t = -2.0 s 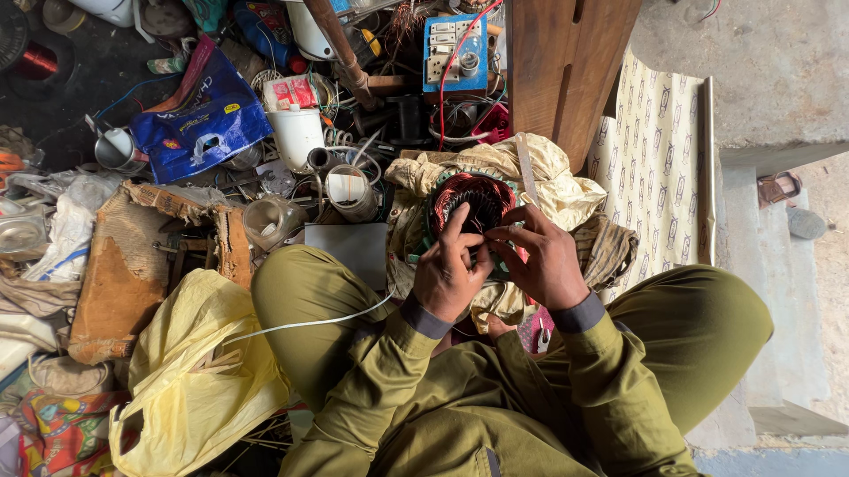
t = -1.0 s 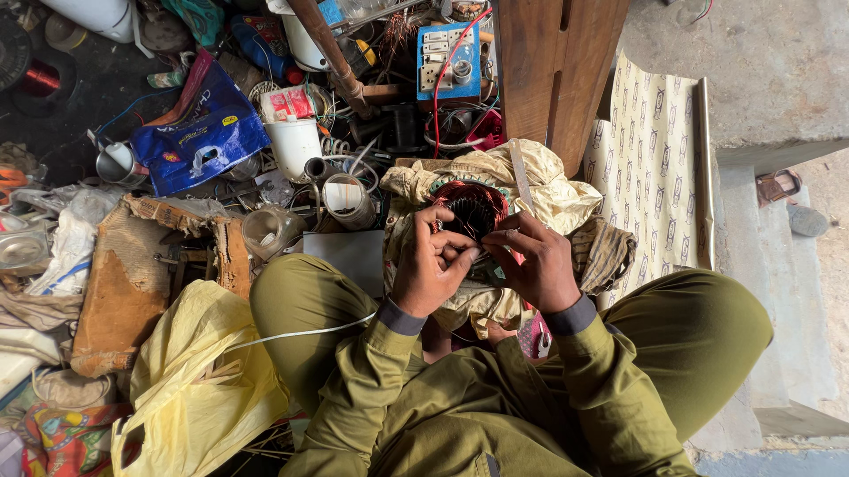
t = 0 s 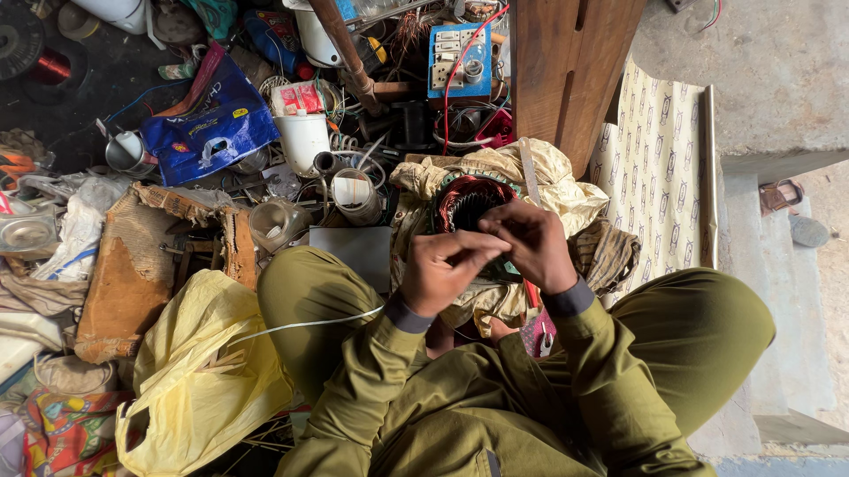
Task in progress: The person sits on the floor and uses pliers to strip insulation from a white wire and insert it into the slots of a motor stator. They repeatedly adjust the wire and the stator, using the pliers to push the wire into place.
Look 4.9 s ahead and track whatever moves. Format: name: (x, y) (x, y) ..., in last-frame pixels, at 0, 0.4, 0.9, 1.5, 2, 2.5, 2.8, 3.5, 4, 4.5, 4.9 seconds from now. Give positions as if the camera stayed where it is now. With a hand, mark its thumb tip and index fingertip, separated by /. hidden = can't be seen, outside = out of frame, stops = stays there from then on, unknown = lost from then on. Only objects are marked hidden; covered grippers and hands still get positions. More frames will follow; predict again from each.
left hand: (493, 245)/(497, 236) (474, 233)/(454, 207) (491, 247)/(476, 204) (494, 244)/(486, 245) (492, 221)/(484, 213) (492, 231)/(489, 193) (492, 242)/(482, 190) (504, 240)/(511, 217) (482, 237)/(473, 213) (487, 249)/(480, 223) (488, 250)/(467, 229)
right hand: (487, 235)/(489, 224) (506, 250)/(498, 234) (502, 240)/(498, 232) (504, 244)/(498, 233) (502, 245)/(496, 234) (500, 251)/(493, 235) (499, 247)/(495, 240) (500, 252)/(494, 237) (507, 239)/(503, 230) (499, 273)/(498, 267) (503, 260)/(493, 266)

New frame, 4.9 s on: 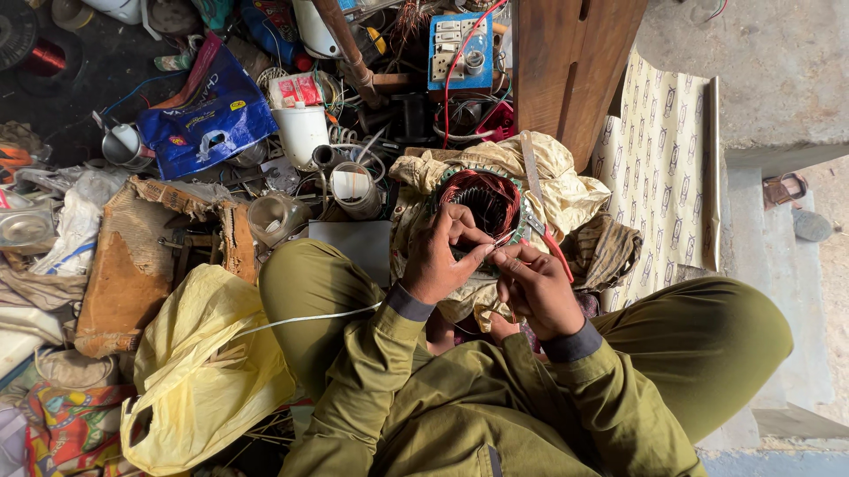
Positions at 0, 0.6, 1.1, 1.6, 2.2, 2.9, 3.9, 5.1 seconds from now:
left hand: (488, 245)/(468, 225) (489, 245)/(466, 227) (492, 250)/(468, 237) (487, 258)/(471, 241) (466, 251)/(466, 254) (465, 250)/(462, 241) (493, 288)/(479, 234) (491, 249)/(487, 226)
right hand: (504, 255)/(493, 261) (519, 261)/(509, 262) (521, 259)/(521, 255) (506, 287)/(504, 279) (488, 252)/(487, 225) (485, 269)/(484, 245) (483, 304)/(480, 241) (507, 284)/(500, 276)

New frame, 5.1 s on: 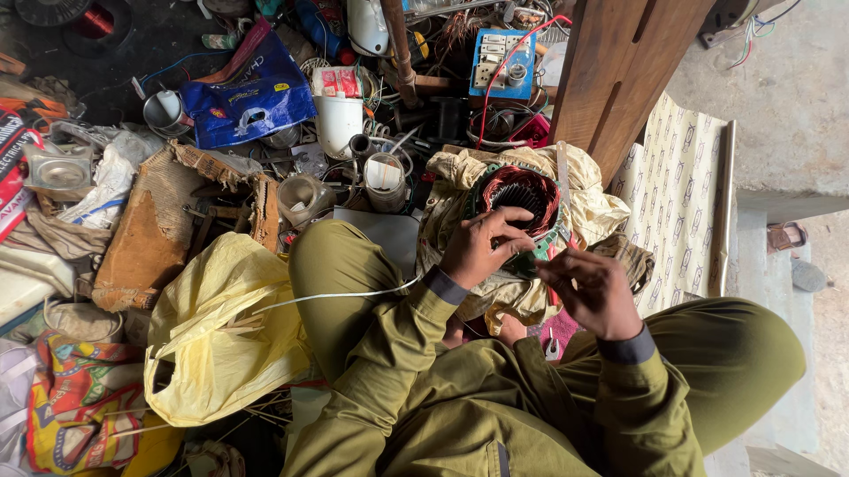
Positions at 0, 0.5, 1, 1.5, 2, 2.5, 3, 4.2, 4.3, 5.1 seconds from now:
left hand: (528, 242)/(527, 220) (528, 252)/(540, 224) (528, 253)/(525, 230) (538, 246)/(535, 239) (527, 258)/(523, 251) (531, 235)/(526, 234) (521, 262)/(496, 255) (524, 323)/(540, 280) (516, 307)/(532, 281) (547, 315)/(531, 305)
right hand: (542, 275)/(536, 266) (539, 264)/(546, 243) (562, 255)/(554, 241) (537, 280)/(536, 265) (538, 279)/(542, 267) (517, 301)/(519, 294) (575, 257)/(582, 252) (515, 329)/(512, 301) (513, 322)/(509, 304) (512, 291)/(511, 276)

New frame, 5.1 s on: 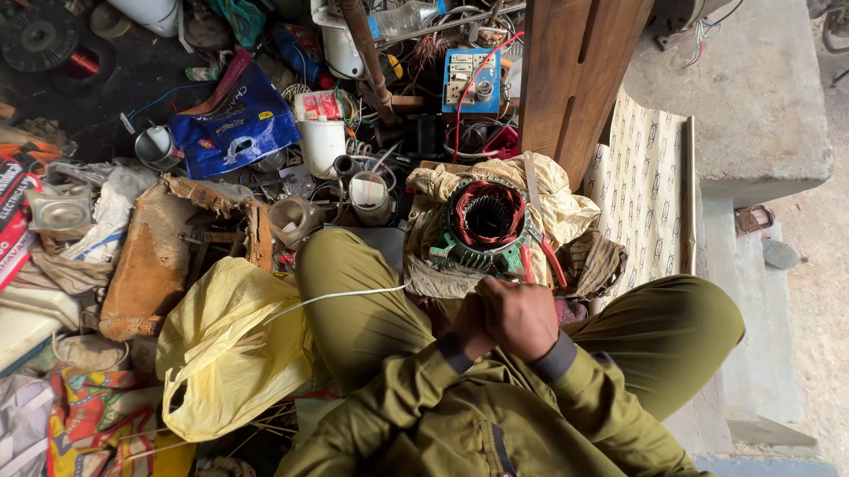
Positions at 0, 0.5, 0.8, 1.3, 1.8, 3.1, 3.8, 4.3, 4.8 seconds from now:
left hand: (523, 313)/(508, 305) (523, 311)/(531, 339) (519, 310)/(530, 332) (514, 303)/(526, 326) (520, 299)/(524, 321) (518, 329)/(511, 342) (506, 315)/(512, 343) (503, 317)/(510, 344) (493, 305)/(500, 333)
right hand: (488, 295)/(486, 281) (503, 285)/(489, 281) (503, 260)/(474, 268) (501, 262)/(465, 254) (539, 304)/(529, 272) (485, 304)/(477, 296) (493, 260)/(467, 251) (496, 263)/(463, 246) (487, 271)/(473, 277)

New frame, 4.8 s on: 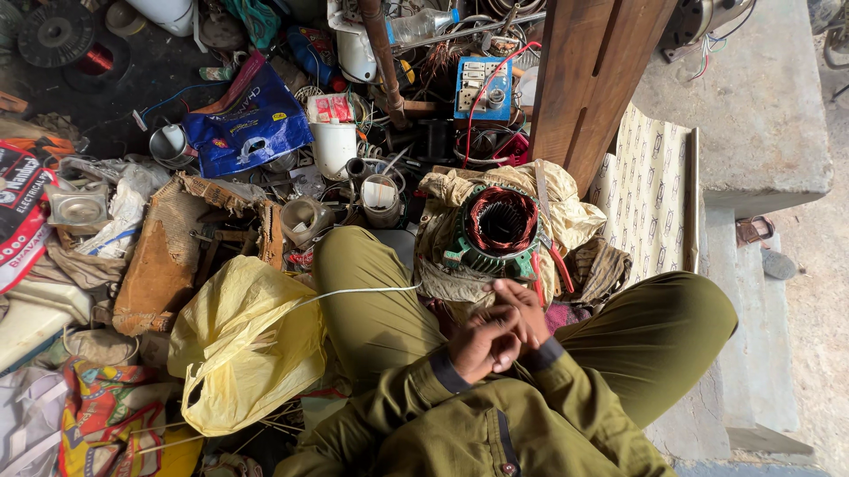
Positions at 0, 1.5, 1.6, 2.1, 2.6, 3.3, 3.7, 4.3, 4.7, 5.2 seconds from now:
brown striped rag: (600, 269) hidden hidden (712, 248) (533, 283) (500, 279) (492, 302) (547, 302) (494, 279) (487, 302)
left hand: (506, 309)/(513, 336) (490, 289)/(492, 309) (483, 295)/(487, 317) (478, 272)/(479, 292) (483, 283)/(475, 299) (481, 249)/(497, 231) (504, 255)/(508, 238) (503, 247)/(504, 240) (488, 244)/(497, 235) (504, 250)/(508, 238)
right hand: (499, 275)/(485, 280) (615, 253)/(612, 258) (582, 247)/(582, 252) (738, 233)/(741, 231) (502, 280)/(507, 265) (508, 254)/(509, 243) (509, 360)/(499, 342) (536, 271)/(548, 254) (496, 261)/(498, 238) (489, 308)/(476, 300)

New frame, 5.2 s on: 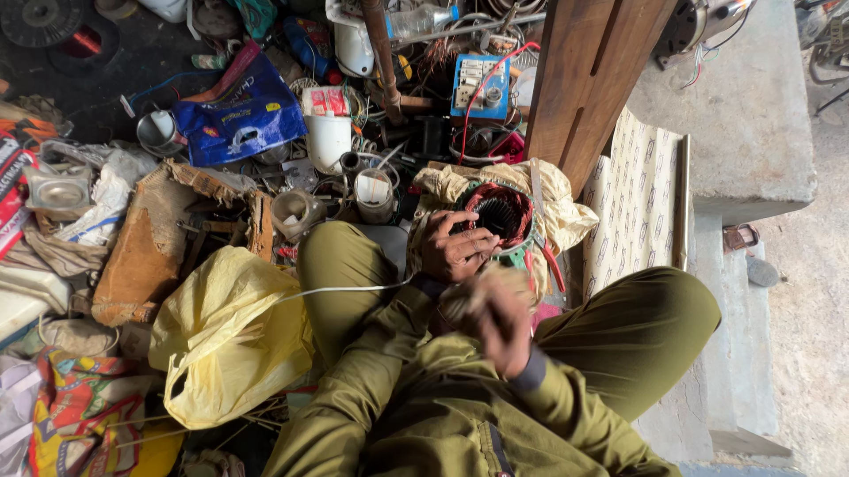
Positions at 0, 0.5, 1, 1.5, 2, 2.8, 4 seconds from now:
brown striped rag: (480, 297) (438, 377) (474, 337) (485, 280) (552, 347) (486, 280) (487, 271)
right hand: (482, 303)/(469, 295) (464, 386)/(465, 374) (509, 299)/(514, 269) (502, 251)/(503, 236) (599, 325)/(599, 305) (504, 247)/(507, 237) (492, 254)/(503, 231)

